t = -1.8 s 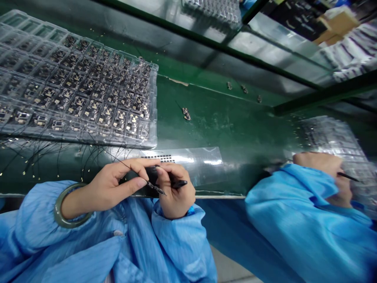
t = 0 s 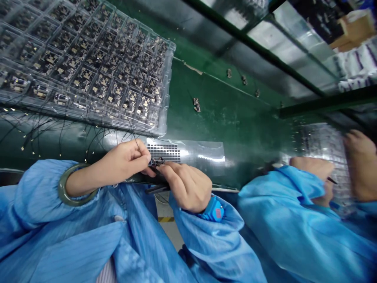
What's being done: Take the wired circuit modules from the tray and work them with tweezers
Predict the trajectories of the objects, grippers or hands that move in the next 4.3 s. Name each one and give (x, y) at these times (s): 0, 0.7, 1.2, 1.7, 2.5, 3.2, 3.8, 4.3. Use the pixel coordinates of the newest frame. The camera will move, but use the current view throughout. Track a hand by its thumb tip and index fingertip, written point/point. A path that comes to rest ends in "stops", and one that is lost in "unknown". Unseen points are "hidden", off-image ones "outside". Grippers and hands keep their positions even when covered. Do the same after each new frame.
black tweezers: (158, 189) (185, 170) (183, 165) (181, 161) (175, 191) (146, 143) (29, 47) outside
small wired circuit module: (156, 164) (158, 163) (155, 150) (154, 150) (155, 169) (115, 138) hidden hidden
left hand: (153, 160)/(147, 159) (157, 162)/(150, 159) (154, 150)/(150, 148) (154, 149)/(150, 148) (159, 169)/(157, 171) (111, 137)/(121, 146) (105, 137)/(116, 134) (113, 166)/(127, 160)
right hand: (167, 172)/(160, 166) (162, 166)/(164, 162) (156, 156)/(157, 155) (153, 156)/(156, 158) (160, 171)/(162, 168) (123, 142)/(111, 140) (41, 28)/(52, 45) outside

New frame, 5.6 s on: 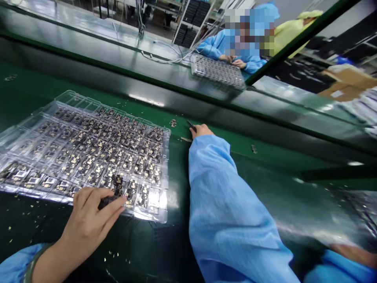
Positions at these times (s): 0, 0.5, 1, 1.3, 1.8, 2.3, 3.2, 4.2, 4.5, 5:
black tweezers: (193, 127) (222, 130) (162, 259) (156, 264) (153, 279) outside (224, 246) (220, 239) (226, 246) (229, 248)
small wired circuit module: hidden (204, 132) (145, 235) (142, 237) (138, 243) (139, 246) (162, 282) (157, 277) (157, 274) (158, 273)
clear sheet of black adhesive pads: (190, 273) (190, 273) (190, 273) (190, 273) (190, 273) (190, 273) (199, 272) (200, 266) stops
left hand: (115, 203)/(125, 197) (114, 223)/(120, 208) (139, 247)/(139, 246) (136, 246)/(135, 247) (134, 244)/(133, 242) (134, 246)/(131, 248) (166, 275)/(165, 282) (166, 266)/(165, 274) (165, 266)/(164, 271) (165, 264)/(163, 269)
right hand: (190, 129)/(192, 126) (207, 138)/(203, 135) (149, 257)/(143, 243) (145, 261)/(140, 249) (142, 266)/(137, 256) (146, 269)/(142, 260) (203, 232)/(209, 234) (197, 228)/(202, 229) (206, 231)/(209, 234) (210, 235)/(210, 236)

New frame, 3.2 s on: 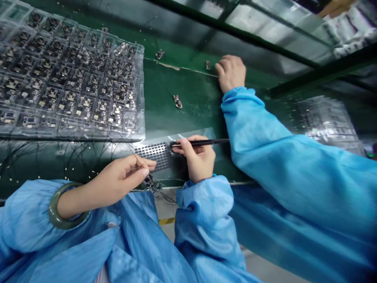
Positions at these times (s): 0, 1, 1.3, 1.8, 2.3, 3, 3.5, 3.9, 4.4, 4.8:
black tweezers: (200, 143) (198, 141) (202, 143) (204, 142) (200, 144) (180, 156) (176, 152) (178, 158) (191, 177) (199, 160)
small wired circuit module: (151, 183) (150, 179) (150, 178) (150, 179) (150, 185) (141, 159) stops
left hand: (148, 168)/(149, 174) (149, 165)/(149, 171) (149, 165)/(149, 170) (148, 164)/(148, 169) (149, 168)/(148, 174) (138, 151)/(138, 155) (136, 150)/(138, 152) (136, 149)/(137, 152) (135, 148)/(136, 153) (133, 147)/(135, 150)
right hand: (182, 139)/(188, 141) (178, 138)/(183, 140) (185, 137)/(188, 141) (188, 137)/(189, 141) (195, 138)/(192, 142) (166, 147)/(166, 151) (160, 143)/(160, 147) (154, 147)/(158, 149) (170, 161)/(170, 160) (205, 155)/(177, 151)

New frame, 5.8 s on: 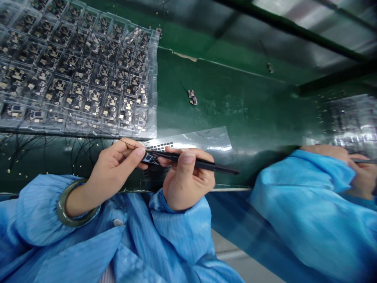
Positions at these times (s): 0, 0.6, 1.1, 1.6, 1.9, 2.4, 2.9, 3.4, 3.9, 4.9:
black tweezers: (194, 163) (196, 178) (175, 174) (176, 175) (153, 184) (116, 190) outside (8, 7) (260, 8) (222, 108)
small wired circuit module: (151, 160) (153, 160) (151, 163) (139, 167) (120, 173) (88, 170) hidden hidden hidden hidden
small wired circuit module: (193, 97) (193, 97) (193, 97) (193, 97) (193, 97) (193, 97) (193, 97) (193, 97) (193, 97) (204, 103)
left hand: (145, 148)/(145, 152) (149, 153)/(144, 154) (144, 155)/(141, 155) (130, 163)/(139, 161) (116, 162)/(121, 170) (81, 158)/(95, 158) (83, 170)/(104, 152) (91, 166)/(111, 160) (101, 158)/(112, 156) (117, 162)/(128, 149)
right hand: (184, 150)/(182, 151) (167, 162)/(174, 163) (159, 163)/(160, 160) (150, 165)/(151, 168) (130, 174)/(131, 179) (92, 176)/(73, 172) outside outside/(31, 4) (246, 10)/(245, 27) (205, 109)/(212, 106)

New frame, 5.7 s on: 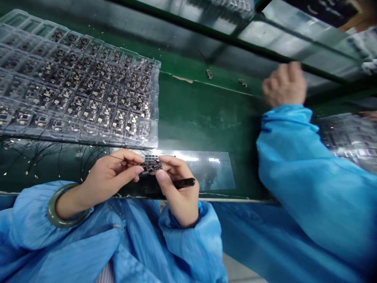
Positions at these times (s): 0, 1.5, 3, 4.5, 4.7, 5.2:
black tweezers: (181, 184) (172, 190) (213, 166) stops
small wired circuit module: (151, 166) (143, 169) (162, 192) stops
left hand: (141, 168)/(142, 162) (131, 163)/(132, 165) (159, 182)/(157, 185) stops
right hand: (156, 171)/(157, 161) (147, 170)/(150, 170) (191, 159)/(196, 161) (190, 158)/(192, 158) (190, 158)/(192, 159) (193, 158)/(196, 158)

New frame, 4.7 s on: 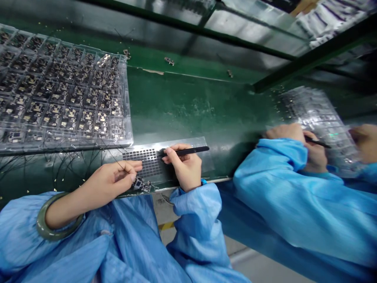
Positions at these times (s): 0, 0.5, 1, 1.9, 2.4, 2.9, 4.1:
black tweezers: (187, 152) (189, 152) (188, 151) (174, 166) (167, 160) (166, 164) (154, 166)
small wired circuit module: (142, 186) (143, 186) (142, 186) (134, 172) (133, 170) (131, 169) (127, 163)
left hand: (137, 174)/(136, 179) (137, 175)/(135, 180) (138, 175)/(135, 181) (127, 165)/(128, 170) (128, 163)/(128, 168) (127, 162)/(129, 166) (118, 156)/(122, 159)
right hand: (167, 148)/(170, 148) (169, 147)/(173, 147) (169, 147)/(172, 148) (154, 160)/(158, 155) (143, 155)/(148, 152) (140, 159)/(143, 156) (140, 157)/(137, 157)

